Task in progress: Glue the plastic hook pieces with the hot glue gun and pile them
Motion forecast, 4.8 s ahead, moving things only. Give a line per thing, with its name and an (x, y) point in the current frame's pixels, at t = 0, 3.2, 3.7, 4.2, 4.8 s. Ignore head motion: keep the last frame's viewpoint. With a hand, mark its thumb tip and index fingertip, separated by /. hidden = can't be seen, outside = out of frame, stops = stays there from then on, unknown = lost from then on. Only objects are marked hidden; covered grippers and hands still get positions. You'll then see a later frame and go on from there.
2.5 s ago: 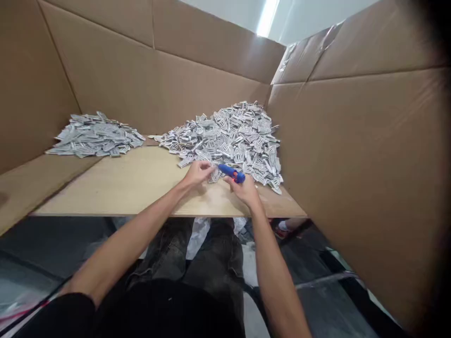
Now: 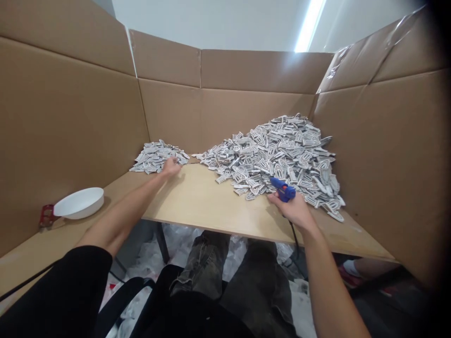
blue hot glue gun: (283, 190) (266, 197) (282, 188) stops
gray plastic hook pieces: hidden (243, 184) (252, 191) (248, 188) (248, 187)
left hand: (187, 167)/(185, 163) (253, 188)/(246, 188) (263, 197)/(260, 195) (261, 193)/(251, 193) (261, 190)/(250, 192)
right hand: (267, 195)/(275, 199) (263, 208)/(264, 204) (271, 197)/(275, 196) (268, 194)/(274, 194) (263, 191)/(268, 190)

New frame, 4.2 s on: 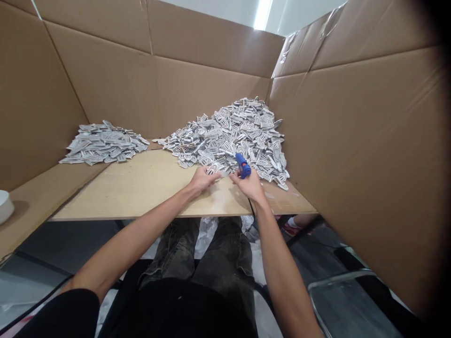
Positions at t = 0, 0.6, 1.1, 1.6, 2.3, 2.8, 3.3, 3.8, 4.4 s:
blue hot glue gun: (243, 166) (241, 166) (240, 167) (239, 166) (241, 166) (234, 167) (230, 168) (235, 169) (231, 168)
gray plastic hook pieces: (212, 171) (212, 170) (221, 174) (223, 172) (220, 173) (220, 173) (218, 174) (219, 174) (212, 169)
left hand: (224, 174)/(215, 176) (224, 171)/(214, 175) (228, 181)/(225, 178) (226, 175)/(227, 171) (228, 178)/(226, 169) (227, 176)/(226, 169) (228, 178)/(226, 171) (226, 175)/(223, 171) (219, 174)/(214, 164)
right hand: (231, 174)/(236, 174) (226, 172)/(231, 170) (231, 174)/(236, 172) (233, 173)/(237, 173) (232, 173)/(237, 174) (228, 174)/(232, 174) (224, 177)/(228, 175) (226, 175)/(232, 174) (225, 169)/(223, 175)

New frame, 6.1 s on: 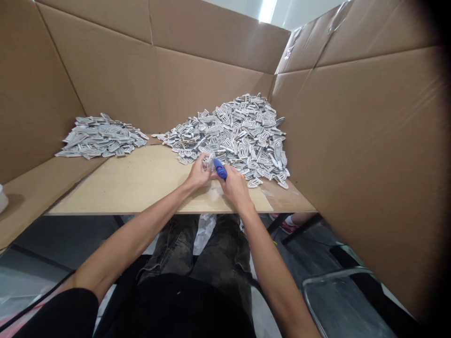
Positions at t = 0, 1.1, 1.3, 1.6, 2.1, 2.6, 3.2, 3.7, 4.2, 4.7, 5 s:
blue hot glue gun: (220, 169) (234, 166) (234, 166) (234, 166) (232, 166) (225, 172) (255, 162) (246, 165) (248, 173) (263, 179) (263, 171)
gray plastic hook pieces: (209, 162) (213, 165) (212, 165) (212, 164) (211, 165) (209, 165) (174, 150) (148, 139) hidden hidden hidden
left hand: (219, 168)/(211, 159) (216, 165)/(213, 165) (216, 165)/(213, 165) (216, 165)/(213, 166) stops
right hand: (216, 172)/(220, 172) (226, 166)/(230, 181) (227, 166)/(231, 181) (226, 167)/(230, 181) (223, 167)/(229, 180) (216, 173)/(223, 179) (243, 160)/(250, 175) (236, 166)/(243, 177) (249, 183)/(248, 180) (264, 193)/(265, 186) (255, 182)/(258, 181)

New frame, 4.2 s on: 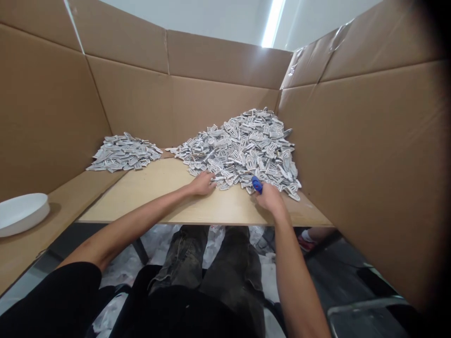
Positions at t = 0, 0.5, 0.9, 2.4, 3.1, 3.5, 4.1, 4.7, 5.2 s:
blue hot glue gun: (257, 185) (273, 190) (272, 183) (274, 176) (242, 183) (253, 177) (252, 178) (245, 179) (241, 180)
gray plastic hook pieces: hidden (216, 179) (217, 184) (200, 188) (221, 183) (223, 183) (221, 182) (222, 181) (226, 184)
left hand: (215, 182)/(214, 179) (216, 184)/(215, 177) (219, 192)/(215, 189) (197, 204)/(199, 199) (235, 194)/(228, 193) (235, 187)/(230, 187) (231, 184)/(223, 188) (228, 188)/(225, 183) (231, 194)/(232, 181)
right hand: (258, 194)/(257, 192) (274, 205)/(275, 198) (264, 194)/(267, 192) (267, 181)/(267, 181) (232, 189)/(238, 190) (241, 182)/(247, 183) (241, 180)/(242, 180) (237, 183)/(238, 184) (235, 182)/(235, 184)

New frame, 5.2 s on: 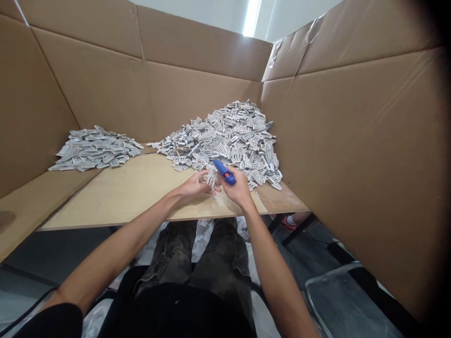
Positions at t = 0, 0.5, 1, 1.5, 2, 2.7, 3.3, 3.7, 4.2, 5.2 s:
blue hot glue gun: (225, 173) (220, 173) (222, 172) (220, 175) (220, 175) (211, 179) (224, 175) (223, 175) (220, 177) (232, 172)
gray plastic hook pieces: (211, 177) (209, 178) (205, 173) (203, 174) (202, 172) (204, 173) (205, 174) (204, 174) (203, 174) (134, 149)
left hand: (216, 187)/(217, 174) (217, 188)/(219, 181) (214, 178)/(210, 176) (209, 177)/(208, 172) (209, 178)/(209, 169) unknown
right hand: (219, 175)/(220, 177) (215, 177)/(216, 179) (212, 175)/(219, 178) (212, 179)/(217, 185) (211, 178)/(219, 187) (209, 185)/(209, 181) (215, 177)/(223, 186) (213, 177)/(221, 187) (210, 180)/(219, 188) (222, 175)/(231, 183)

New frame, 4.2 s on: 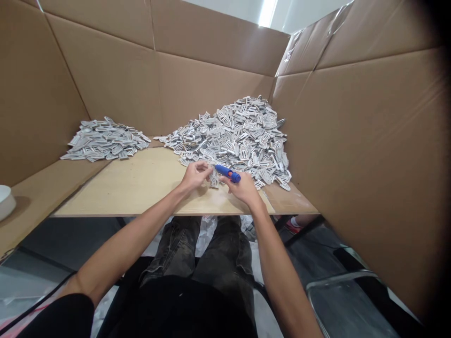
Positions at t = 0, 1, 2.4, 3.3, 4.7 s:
blue hot glue gun: (228, 174) (241, 170) (198, 187) (246, 167) (227, 171)
gray plastic hook pieces: (211, 170) (142, 142) hidden hidden hidden
left hand: (216, 169)/(209, 173) (151, 147)/(147, 142) (175, 166)/(173, 158) (222, 169)/(217, 169) (229, 181)/(223, 186)
right hand: (219, 177)/(227, 186) (231, 172)/(239, 181) (203, 199)/(200, 193) (235, 174)/(239, 175) (227, 178)/(224, 175)

